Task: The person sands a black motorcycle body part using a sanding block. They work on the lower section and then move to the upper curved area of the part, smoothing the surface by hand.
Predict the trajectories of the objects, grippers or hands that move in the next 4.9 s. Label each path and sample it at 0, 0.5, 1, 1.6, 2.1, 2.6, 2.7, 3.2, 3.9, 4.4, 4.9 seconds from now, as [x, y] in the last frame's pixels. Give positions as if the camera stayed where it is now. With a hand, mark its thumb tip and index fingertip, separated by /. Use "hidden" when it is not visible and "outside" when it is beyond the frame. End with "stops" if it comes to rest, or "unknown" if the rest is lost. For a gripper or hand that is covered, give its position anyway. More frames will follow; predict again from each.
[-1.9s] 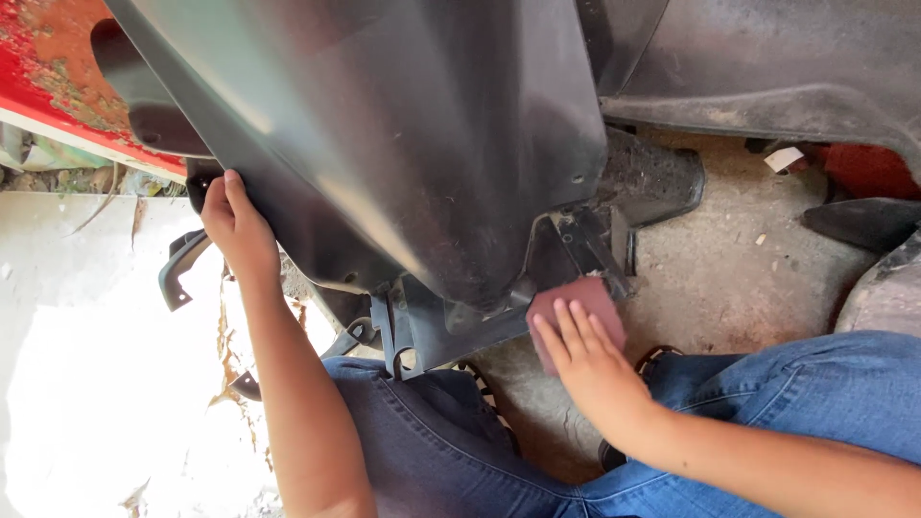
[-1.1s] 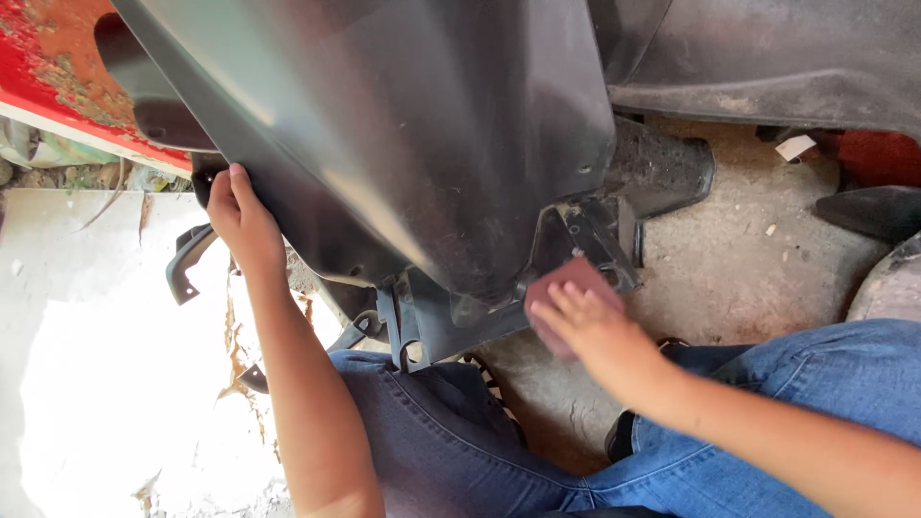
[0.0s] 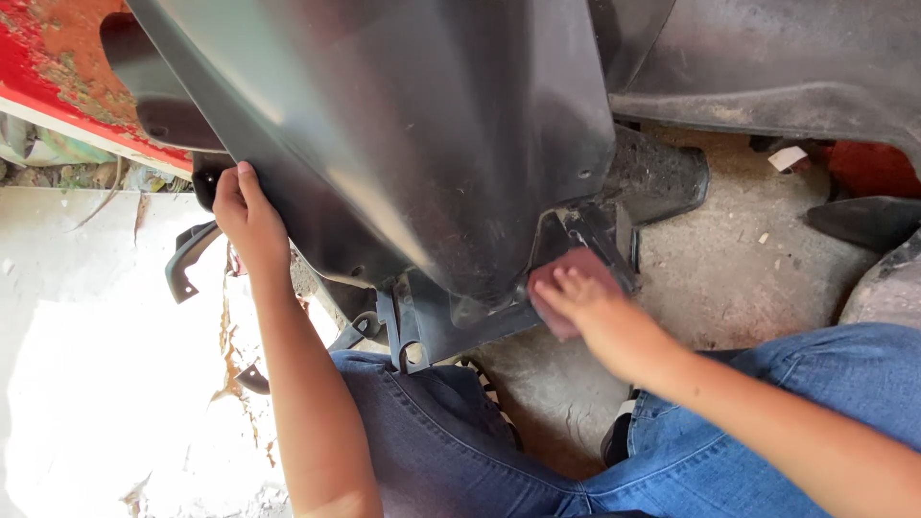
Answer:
black motorcycle leg shield panel: [432, 141] [429, 135] [423, 133] [429, 142] [425, 139] [426, 146] [426, 143] [429, 145] [427, 143] [426, 136] [408, 112]
maroon sandpaper piece: [573, 291] [608, 256] [582, 280] [577, 278] [584, 245] [574, 248] [586, 234] [563, 272] [562, 263] [569, 264] [622, 180]
right hand: [586, 305]/[545, 274] [606, 284]/[572, 247] [589, 301]/[552, 263] [586, 295]/[552, 265] [588, 263]/[564, 232] [582, 264]/[554, 230] [588, 254]/[566, 221] [575, 288]/[534, 260] [579, 281]/[541, 244] [574, 293]/[542, 257] [624, 175]/[611, 164]

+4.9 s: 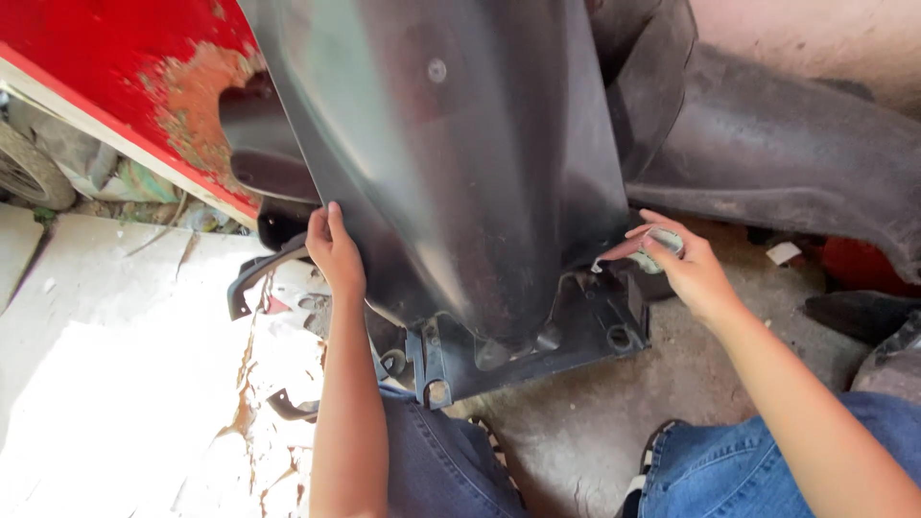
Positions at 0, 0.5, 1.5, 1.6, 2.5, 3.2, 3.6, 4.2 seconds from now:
black motorcycle leg shield panel: [463, 173] [459, 145] [516, 186] [523, 195] [520, 243] [524, 269] [533, 283] [521, 289]
maroon sandpaper piece: [643, 246] [626, 235] [669, 289] [666, 296] [639, 312] [632, 320] [676, 263] [517, 116]
left hand: [332, 206]/[342, 215] [359, 219]/[363, 232] [410, 284]/[398, 284] [415, 287]/[402, 292] [453, 353]/[416, 328] [451, 376]/[422, 376] [347, 238]/[337, 236] [340, 208]/[347, 184]
right hand: [645, 242]/[633, 232] [638, 227]/[631, 211] [688, 274]/[677, 266] [683, 281]/[673, 274] [645, 304]/[641, 292] [631, 311]/[624, 305] [672, 253]/[692, 243] [529, 196]/[498, 122]

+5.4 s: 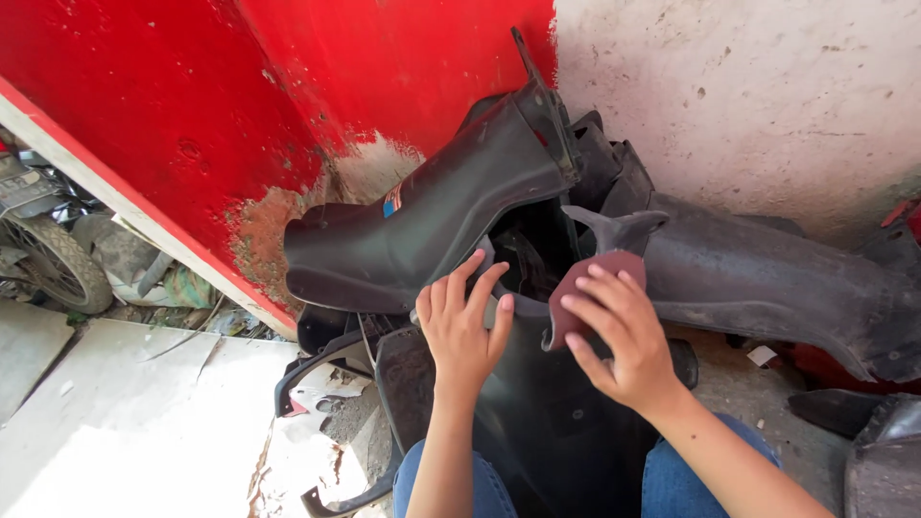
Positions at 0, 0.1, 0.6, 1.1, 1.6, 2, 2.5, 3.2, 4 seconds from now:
maroon sandpaper piece: [594, 295] [592, 301] [608, 271] [598, 297] [601, 287] [602, 284] [581, 334] [579, 301] [583, 274]
left hand: [511, 293]/[502, 264] [507, 292]/[503, 267] [501, 294]/[499, 277] [539, 305]/[533, 300] [538, 305]/[529, 310] [541, 308]/[534, 308] [536, 314]/[529, 313] [525, 306]/[517, 306] [523, 294]/[516, 294]
right hand: [573, 333]/[574, 300] [575, 338]/[570, 303] [601, 309]/[591, 270] [587, 324]/[579, 289] [589, 316]/[590, 268] [585, 309]/[583, 270] [586, 352]/[582, 302] [563, 346]/[562, 284] [568, 313]/[565, 260]

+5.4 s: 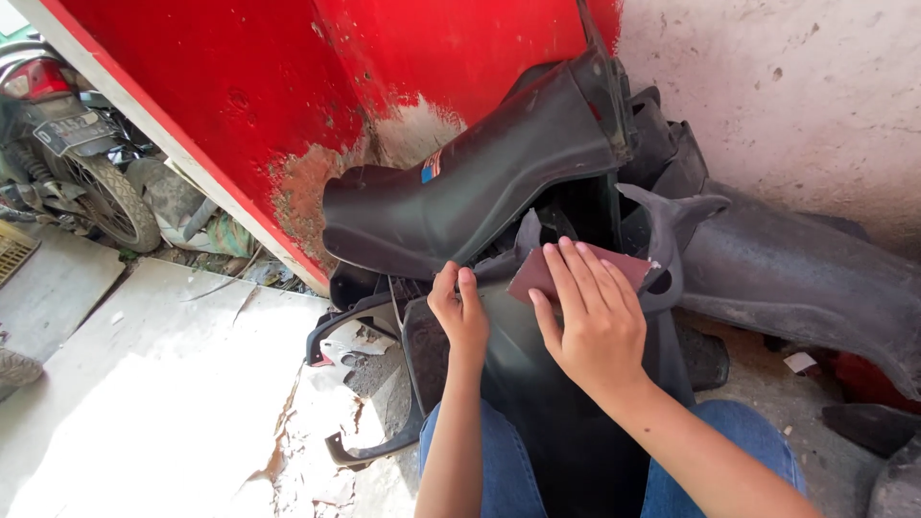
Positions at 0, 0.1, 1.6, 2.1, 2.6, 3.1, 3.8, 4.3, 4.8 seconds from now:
maroon sandpaper piece: [576, 272] [574, 272] [608, 290] [507, 237] [522, 240] [505, 266] [517, 253] stops
left hand: [465, 267]/[465, 281] [466, 266]/[465, 281] [466, 272]/[462, 288] [468, 271]/[464, 290] [470, 271]/[464, 292] [462, 281]/[467, 283] [452, 283]/[468, 283] [430, 316]/[465, 279] [428, 320]/[463, 287]
right hand: [539, 291]/[552, 249] [541, 292]/[554, 249] [562, 306]/[572, 273] [510, 251]/[519, 210] [520, 263]/[523, 206] [515, 265]/[520, 234] [481, 299]/[511, 231] [484, 283]/[517, 220] [474, 279]/[516, 220]

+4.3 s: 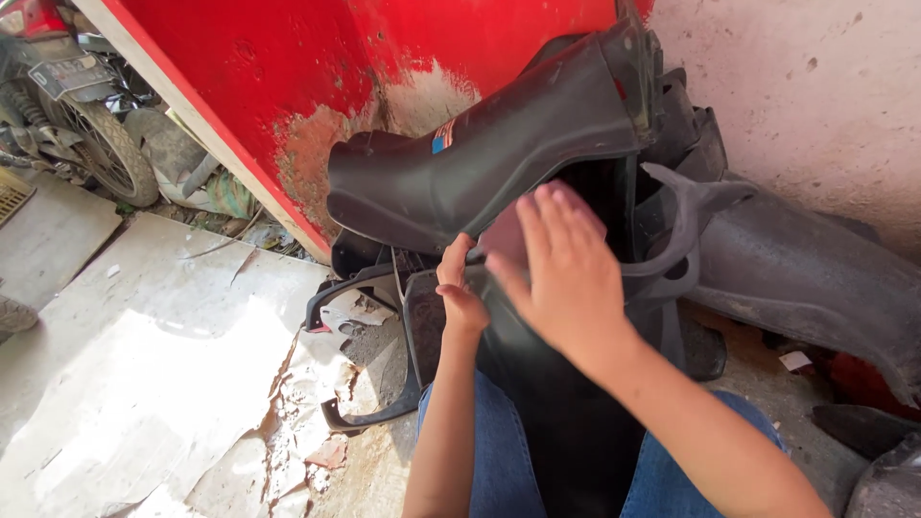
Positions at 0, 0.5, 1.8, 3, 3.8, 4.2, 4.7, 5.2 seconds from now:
black motorcycle leg shield panel: [564, 386] [560, 384] [561, 384] [570, 371] [600, 341] [605, 358] [606, 343] [600, 341]
maroon sandpaper piece: [538, 227] [532, 225] [534, 233] [591, 254] [556, 235] [549, 252] [527, 224] [524, 228]
left hand: [436, 291]/[472, 255] [433, 295]/[468, 263] [427, 299]/[467, 261] [459, 253]/[463, 260] [468, 250]/[463, 263] [445, 254]/[462, 259] [439, 252]/[464, 254] [435, 252]/[457, 250]
right hand: [493, 259]/[531, 195] [483, 255]/[530, 195] [485, 268]/[528, 198] [538, 296]/[580, 220] [479, 287]/[545, 202] [474, 306]/[536, 225] [465, 264]/[520, 189] [459, 277]/[517, 200]

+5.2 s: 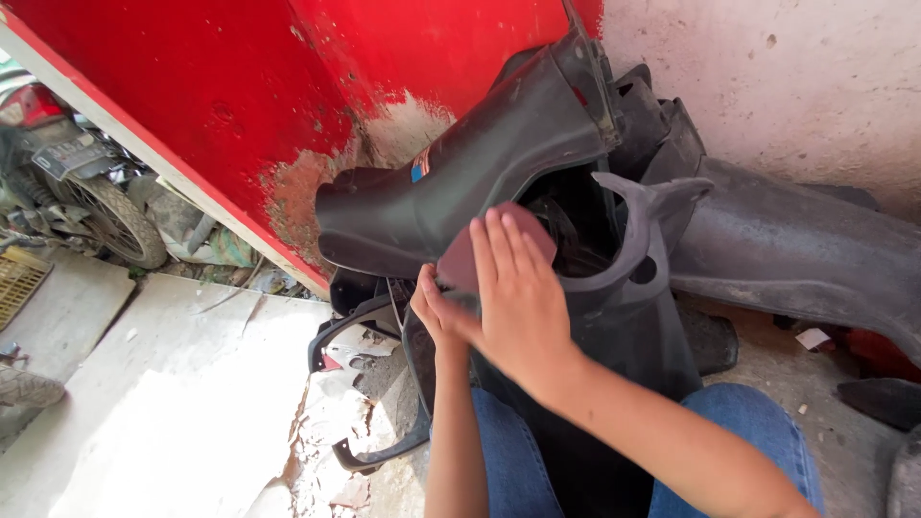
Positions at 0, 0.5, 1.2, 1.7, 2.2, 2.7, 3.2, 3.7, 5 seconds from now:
black motorcycle leg shield panel: [599, 348] [598, 358] [583, 372] stops
maroon sandpaper piece: [495, 249] [503, 276] [635, 240] [649, 214] [663, 219] [669, 211] [680, 218] [677, 213] [662, 202]
right hand: [438, 305]/[485, 223] [446, 354]/[479, 255] [584, 280]/[626, 204] [591, 256]/[624, 184] [612, 266]/[638, 191] [625, 252]/[642, 181] [644, 251]/[653, 184] [666, 237]/[658, 178] [611, 235]/[630, 166]

